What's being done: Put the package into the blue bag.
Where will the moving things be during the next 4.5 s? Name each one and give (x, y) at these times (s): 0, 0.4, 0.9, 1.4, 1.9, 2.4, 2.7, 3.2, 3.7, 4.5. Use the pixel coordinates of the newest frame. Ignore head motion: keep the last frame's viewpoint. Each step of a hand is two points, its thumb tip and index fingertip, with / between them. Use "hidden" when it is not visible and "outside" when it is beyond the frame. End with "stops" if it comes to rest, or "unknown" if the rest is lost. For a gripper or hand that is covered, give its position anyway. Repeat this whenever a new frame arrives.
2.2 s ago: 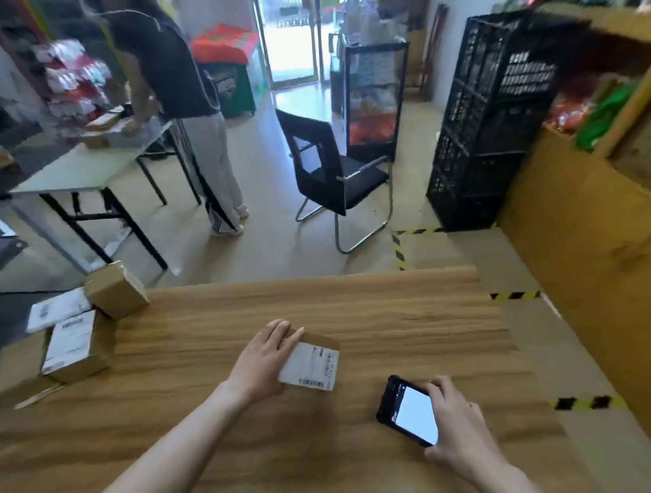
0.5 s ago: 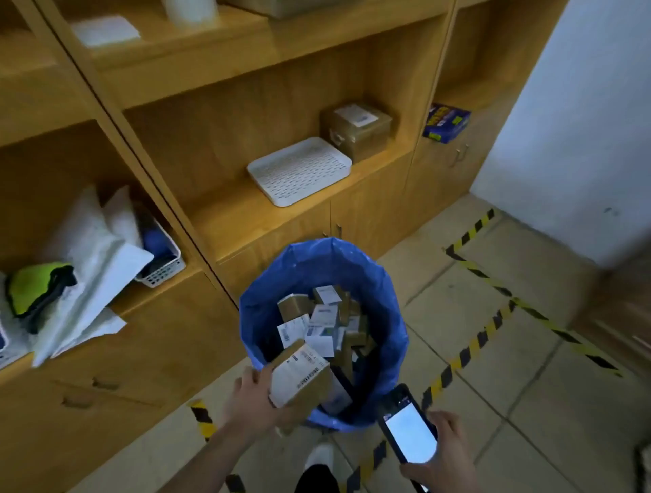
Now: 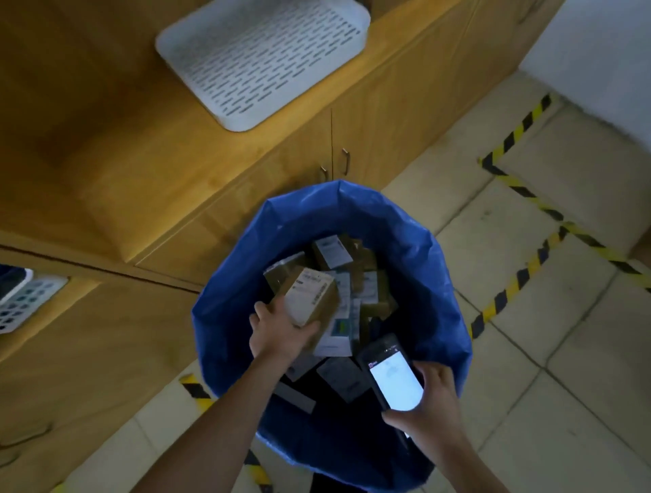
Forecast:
black handheld scanner: (394, 381) (395, 359) outside hidden hidden hidden hidden hidden hidden hidden
small cardboard package with white label: (308, 299) (313, 278) (313, 267) stops
left hand: (317, 322)/(284, 296) (327, 304)/(300, 280) (396, 363)/(379, 340) outside unknown
right hand: (386, 414)/(407, 364) (388, 387)/(409, 345) outside unknown

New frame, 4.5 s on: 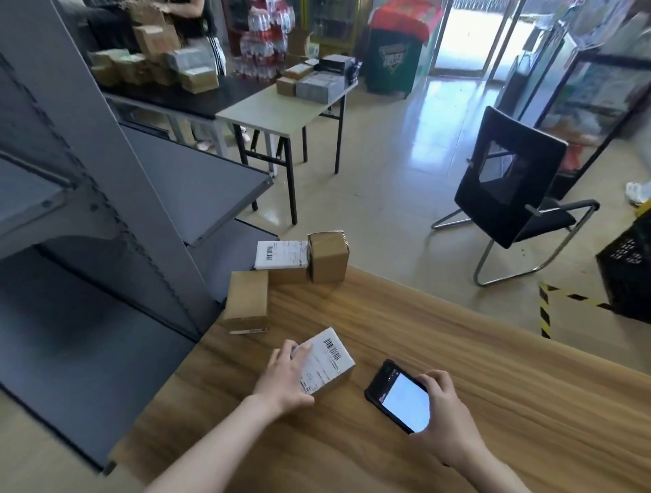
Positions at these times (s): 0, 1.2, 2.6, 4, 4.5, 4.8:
black handheld scanner: (402, 401) outside hidden hidden hidden hidden
small cardboard package with white label: (323, 363) (577, 470) hidden hidden hidden hidden
left hand: (312, 398)/(310, 342) outside/(577, 439) unknown
right hand: (401, 433)/(412, 374) outside unknown

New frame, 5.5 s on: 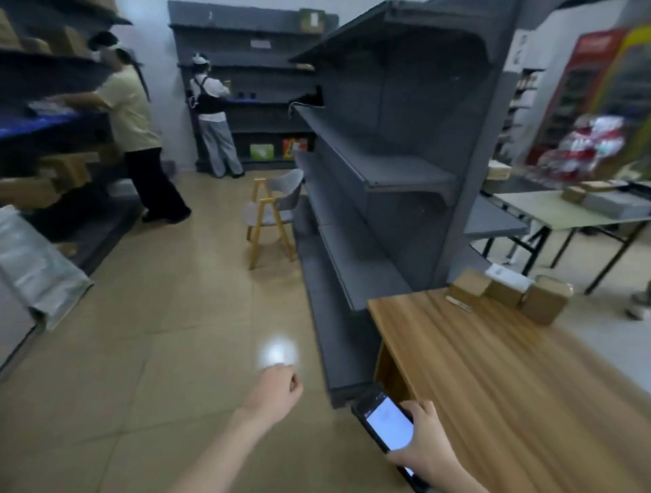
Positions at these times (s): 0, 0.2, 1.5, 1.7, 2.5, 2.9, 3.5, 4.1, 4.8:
black handheld scanner: (388, 425) (435, 403) (508, 327) (514, 332) (514, 344) (515, 340) (540, 351) outside hidden
small cardboard package with white label: (468, 289) (468, 289) (485, 272) (491, 285) (483, 298) (484, 294) (503, 303) (635, 427) hidden
left hand: (298, 382)/(296, 385) (361, 350)/(356, 353) (488, 301)/(487, 283) (483, 301)/(488, 289) (472, 306)/(482, 296) (469, 315)/(482, 295) (478, 307)/(516, 302) (592, 415)/outside unknown
right hand: (379, 447)/(399, 399) (427, 419)/(454, 387) (496, 328)/(525, 330) (500, 332)/(529, 336) (500, 345)/(533, 347) (500, 344)/(532, 341) (539, 365)/(570, 346) outside unknown

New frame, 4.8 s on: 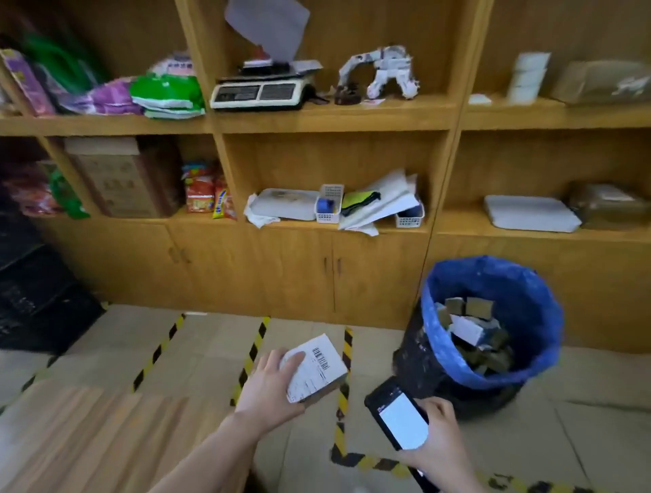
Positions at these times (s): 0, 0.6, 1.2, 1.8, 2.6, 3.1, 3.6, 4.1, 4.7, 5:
black handheld scanner: (400, 420) (537, 323) (530, 313) (524, 301) (439, 249) (283, 415) outside hidden hidden hidden
small cardboard package with white label: (314, 370) (457, 292) (483, 308) stops
left hand: (311, 402)/(302, 351) (468, 292)/(456, 269) (498, 303)/(486, 288) (485, 297)/(476, 287) (395, 259)/(384, 257) outside unknown
right hand: (396, 458)/(410, 412) (532, 322)/(559, 320) (525, 317)/(538, 314) (519, 307)/(532, 301) (443, 258)/(437, 244) (303, 431)/(272, 395) outside unknown

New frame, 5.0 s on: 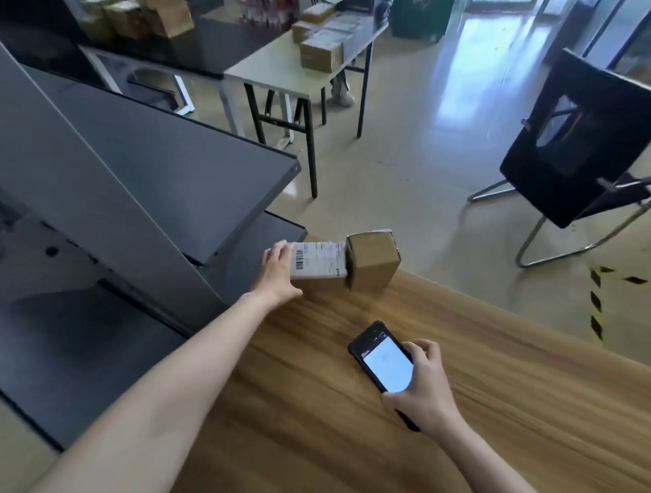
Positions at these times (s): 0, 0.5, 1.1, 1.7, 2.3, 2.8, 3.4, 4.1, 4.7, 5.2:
black handheld scanner: (386, 365) (393, 377) outside outside hidden hidden hidden hidden hidden hidden
small cardboard package with white label: (317, 265) (312, 285) (356, 412) (501, 452) outside hidden hidden hidden hidden hidden
left hand: (301, 292)/(292, 244) (296, 315)/(290, 270) (328, 455)/(347, 384) outside/(520, 426) outside unknown
right hand: (382, 397)/(400, 345) (387, 412)/(408, 355) outside/(493, 464) outside unknown

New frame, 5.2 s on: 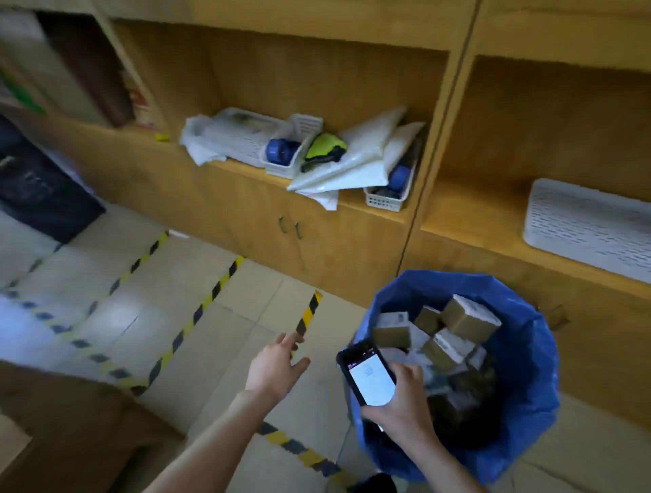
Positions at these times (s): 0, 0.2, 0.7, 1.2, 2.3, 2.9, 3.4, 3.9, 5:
black handheld scanner: (368, 379) (223, 435) outside outside outside outside outside outside outside
left hand: (309, 356)/(303, 340) (145, 443)/(140, 423) outside unknown
right hand: (363, 410)/(382, 371) (217, 474)/(241, 413) outside outside outside outside outside outside outside

